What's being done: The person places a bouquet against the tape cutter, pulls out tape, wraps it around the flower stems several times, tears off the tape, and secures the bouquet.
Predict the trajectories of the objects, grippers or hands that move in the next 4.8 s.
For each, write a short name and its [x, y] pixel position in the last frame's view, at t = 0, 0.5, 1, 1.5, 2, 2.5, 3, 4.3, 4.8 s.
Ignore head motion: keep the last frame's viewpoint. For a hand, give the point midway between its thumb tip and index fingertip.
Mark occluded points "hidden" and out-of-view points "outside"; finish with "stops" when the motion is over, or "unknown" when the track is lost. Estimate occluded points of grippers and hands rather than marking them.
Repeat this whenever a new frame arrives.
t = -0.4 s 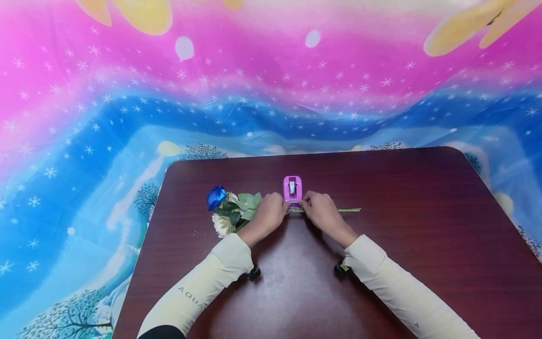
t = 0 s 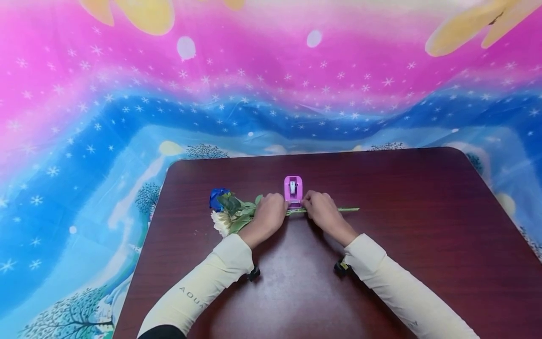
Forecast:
bouquet of artificial flowers: [244, 212] [244, 214] [245, 215] [245, 205] [244, 199] [243, 201] [244, 205] [247, 206] [247, 201]

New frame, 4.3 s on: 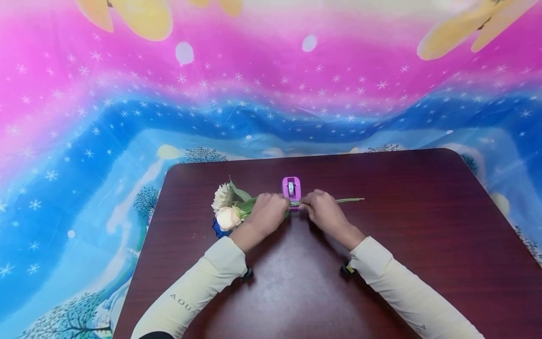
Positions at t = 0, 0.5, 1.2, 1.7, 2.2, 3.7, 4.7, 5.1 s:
bouquet of artificial flowers: [246, 208] [245, 203] [246, 202] [244, 203] [244, 206] [244, 215] [242, 196] [242, 196]
left hand: [285, 208] [288, 203] [288, 203] [289, 205] [290, 209] [290, 224] [283, 198] [283, 198]
right hand: [302, 205] [302, 208] [301, 206] [303, 209] [300, 210] [302, 221] [300, 200] [301, 200]

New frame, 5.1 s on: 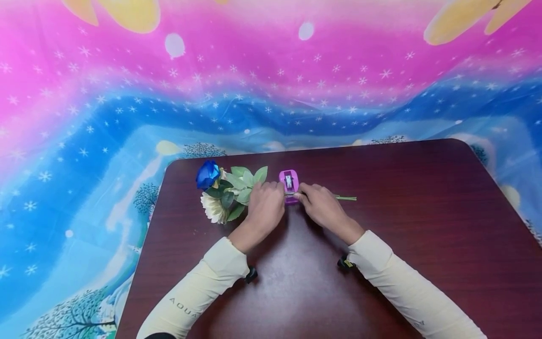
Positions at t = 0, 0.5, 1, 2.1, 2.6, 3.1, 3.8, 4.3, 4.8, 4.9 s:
bouquet of artificial flowers: [240, 193] [236, 192] [241, 205] [241, 213] [241, 211] [242, 210] [243, 200] [242, 204] [241, 208] [241, 208]
left hand: [282, 195] [281, 193] [294, 202] [293, 206] [292, 206] [287, 206] [290, 199] [290, 200] [293, 206] [292, 205]

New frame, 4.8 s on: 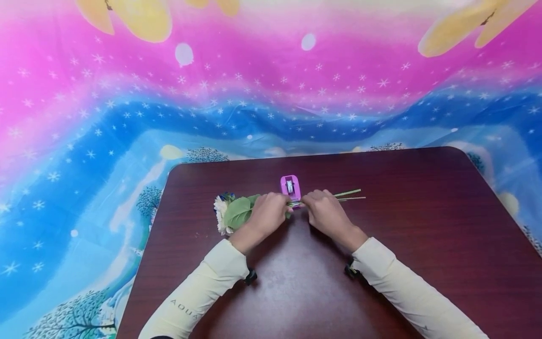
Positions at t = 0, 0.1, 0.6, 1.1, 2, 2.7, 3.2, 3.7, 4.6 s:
right hand: [306, 204] [304, 205] [302, 208] [302, 206] [304, 208] [300, 209] [299, 209] [300, 209] [298, 213]

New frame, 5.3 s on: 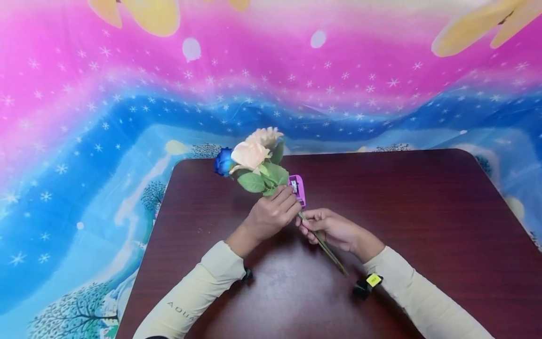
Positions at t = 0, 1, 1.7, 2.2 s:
bouquet of artificial flowers: [269, 177] [292, 166] [259, 185] [257, 194]
left hand: [297, 203] [284, 214] [269, 211] [262, 216]
right hand: [302, 226] [298, 211] [264, 226] [259, 231]

